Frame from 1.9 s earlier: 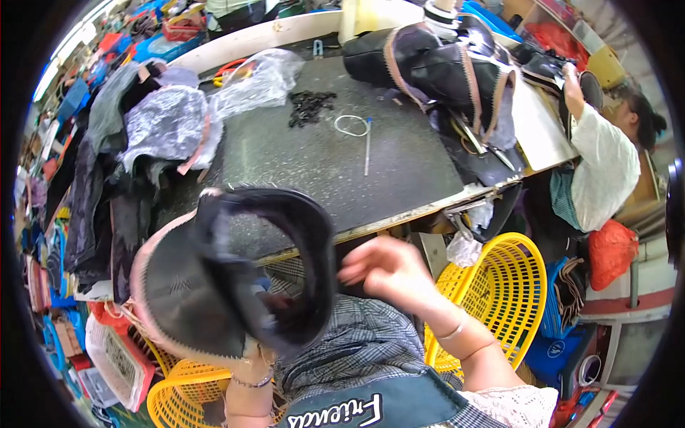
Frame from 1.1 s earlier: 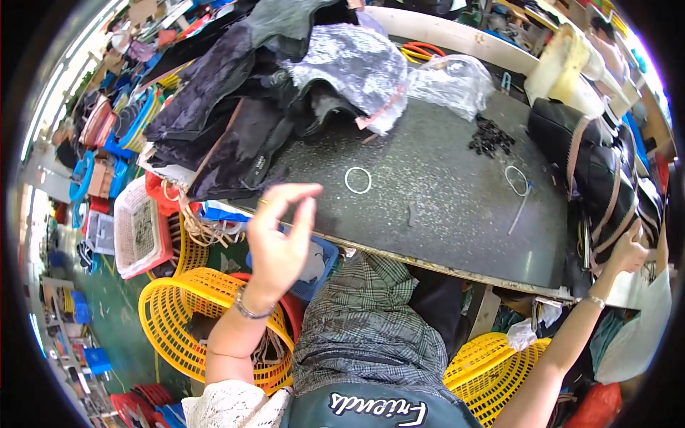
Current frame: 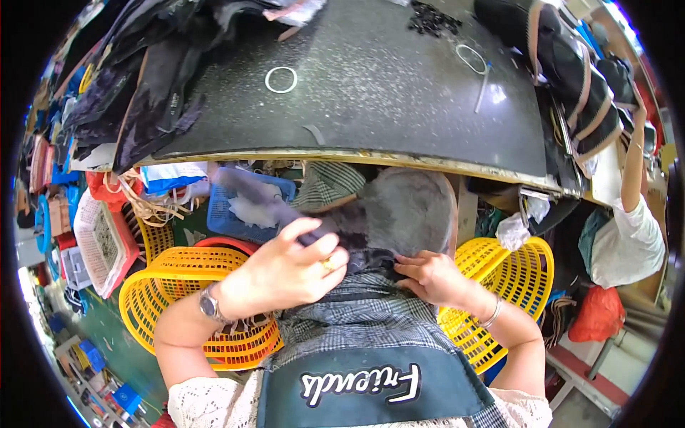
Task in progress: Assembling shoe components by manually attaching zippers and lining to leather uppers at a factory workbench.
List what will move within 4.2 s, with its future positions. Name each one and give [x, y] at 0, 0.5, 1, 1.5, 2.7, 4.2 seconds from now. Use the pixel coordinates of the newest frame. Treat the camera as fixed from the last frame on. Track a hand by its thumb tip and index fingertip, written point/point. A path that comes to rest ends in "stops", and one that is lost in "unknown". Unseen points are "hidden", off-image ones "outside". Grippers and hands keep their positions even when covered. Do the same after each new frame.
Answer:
black leather boot upper with tan trim: [369, 219] [376, 227] [370, 215] [385, 223] [381, 232] [373, 266]
left hand: [324, 278]/[333, 268] [384, 248]/[392, 209] [331, 228]/[329, 216] [334, 248]/[355, 238] [366, 204]/[360, 176] [352, 257]/[362, 245]
right hand: [405, 278]/[399, 265] [384, 207]/[383, 213] [377, 181]/[373, 195] [418, 87]/[418, 91] [399, 162]/[404, 165] [429, 223]/[426, 203]

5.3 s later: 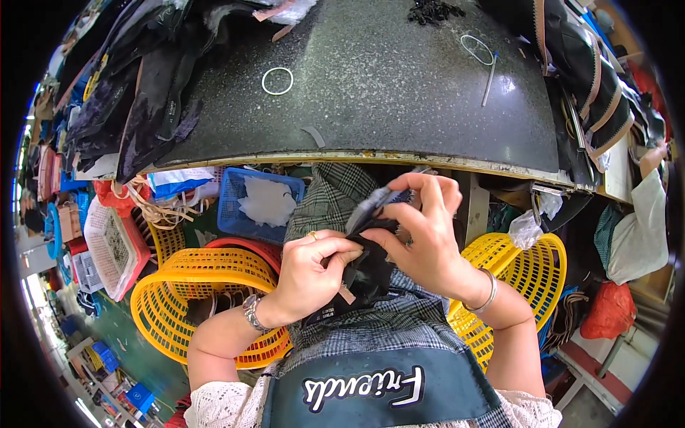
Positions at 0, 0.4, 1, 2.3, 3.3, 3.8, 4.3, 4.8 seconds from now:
black leather boot upper with tan trim: [369, 251] [355, 269] [343, 285] [348, 283] [278, 208] [295, 210] [294, 206] [357, 135]
left hand: [348, 252]/[357, 247] [338, 240]/[341, 236] [321, 239]/[321, 229] [331, 219]/[336, 215] [357, 224]/[341, 168] [341, 226]/[321, 175] [287, 210]/[288, 171] [318, 250]/[354, 191]
right hand: [376, 232]/[388, 221] [368, 228]/[377, 219] [343, 257]/[351, 248] [365, 269]/[344, 248] [407, 178]/[409, 160] [396, 190]/[421, 108] [437, 143]/[420, 166] [448, 238]/[438, 195]

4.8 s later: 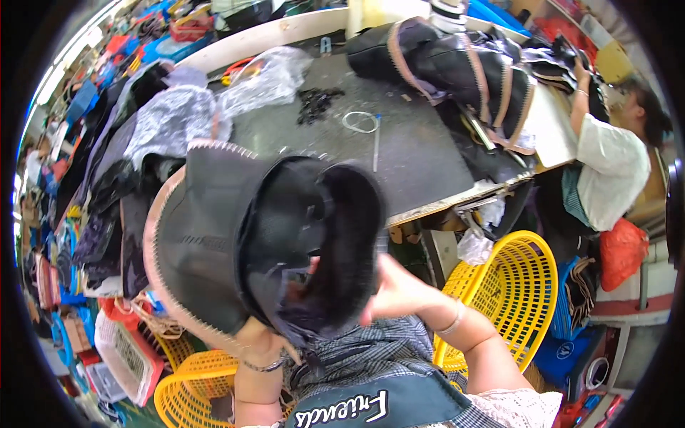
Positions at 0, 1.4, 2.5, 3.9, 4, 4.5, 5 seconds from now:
black leather boot upper with tan trim: [262, 246] [365, 382] hidden hidden hidden hidden hidden
black leather boot upper with tan trim: [177, 128] [177, 128] [177, 128] [340, 315] [337, 315] [336, 312] [348, 302]
nested stack of black boot uppers: [433, 66] [246, 357] [239, 393] stops
left hand: [259, 321]/[274, 280] [178, 422]/[158, 410] [133, 226]/[116, 210] [304, 302]/[292, 281] [289, 301]/[283, 294] [291, 330]/[286, 307] [303, 311]/[301, 294]
right hand: [349, 292]/[340, 263] [320, 371]/[303, 359] [164, 150]/[148, 136] [312, 305]/[302, 283] [315, 316]/[303, 287] [292, 303]/[285, 299] [329, 118]/[330, 108]

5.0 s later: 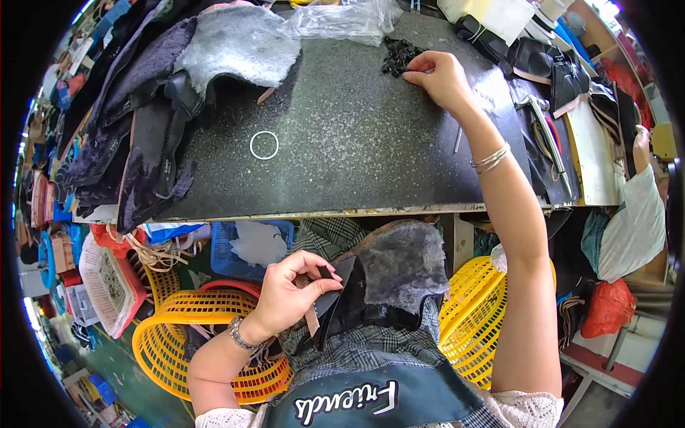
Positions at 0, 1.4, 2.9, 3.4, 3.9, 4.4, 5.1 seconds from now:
black leather boot upper with tan trim: [375, 278] [358, 295] [364, 303] [361, 289] [357, 287] [343, 300] [344, 300]
small black zipper slider: [405, 73] [341, 250] hidden hidden hidden hidden hidden
left hand: [334, 284]/[337, 265] [344, 274]/[321, 239] [378, 297]/[384, 294] [353, 283]/[358, 279] [340, 279]/[342, 271] [316, 271]/[320, 265] [326, 279]/[331, 270]
right hand: [408, 78]/[411, 67] [351, 249]/[344, 244] [383, 247]/[379, 242] [376, 270]/[377, 261] [359, 275]/[364, 269] [347, 288]/[352, 284] [349, 286]/[354, 282]

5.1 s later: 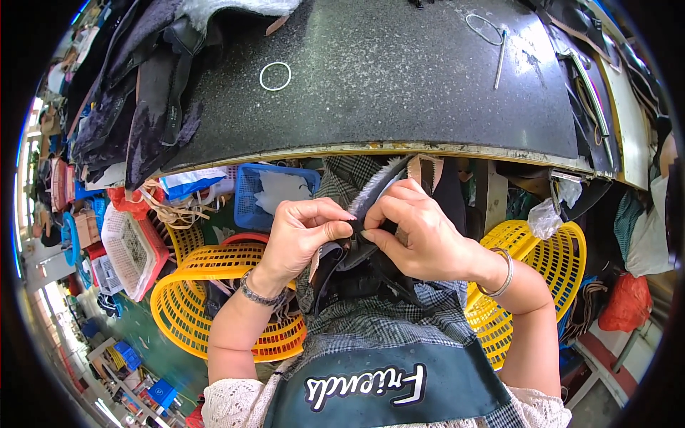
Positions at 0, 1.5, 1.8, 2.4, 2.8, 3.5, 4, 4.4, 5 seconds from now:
black leather boot upper with tan trim: [366, 251] [387, 220] [367, 272] [232, 151] [250, 163] [288, 186] [305, 164] [315, 150] [312, 162]
left hand: [347, 225]/[353, 215] [343, 236]/[335, 235] [308, 178]/[292, 213] [314, 159]/[314, 133] unknown
right hand: [373, 235]/[379, 230] [366, 276]/[368, 263] [363, 268]/[369, 237] [339, 121]/[333, 108] [522, 69]/[536, 70] [391, 172]/[393, 147] [411, 151]/[416, 131] [412, 145]/[420, 134] [403, 147]/[413, 138]

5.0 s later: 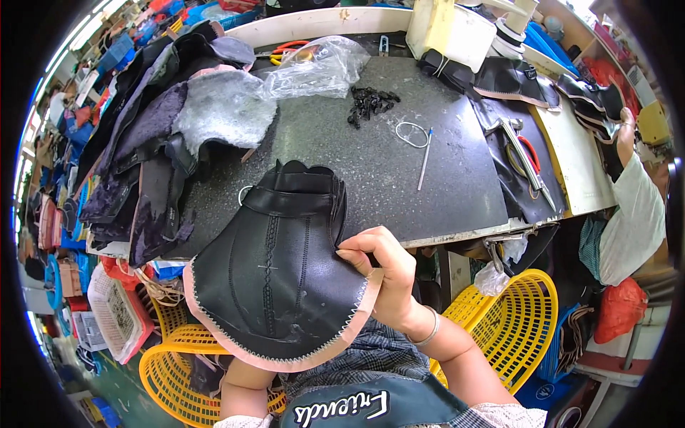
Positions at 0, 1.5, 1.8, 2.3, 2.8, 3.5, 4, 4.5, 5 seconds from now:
black leather boot upper with tan trim: [280, 267] [258, 264] [257, 261] [256, 234] [307, 212] [272, 241] [306, 294] [301, 302] [311, 256]
left hand: [337, 294]/[335, 263] [297, 276]/[280, 241] [297, 275]/[274, 240] [289, 275]/[258, 238] [269, 251]/[265, 241] [266, 260]/[259, 234] [283, 281]/[285, 241] [272, 255]/[275, 264] [269, 198]/[262, 190]
right hand: [342, 254]/[346, 249] [307, 248]/[319, 173] [303, 244]/[323, 166] [316, 213]/[326, 177] [199, 215]/[228, 195] [213, 157]/[250, 164] [305, 196]/[329, 211] [342, 274]/[337, 261] [312, 288]/[309, 207]

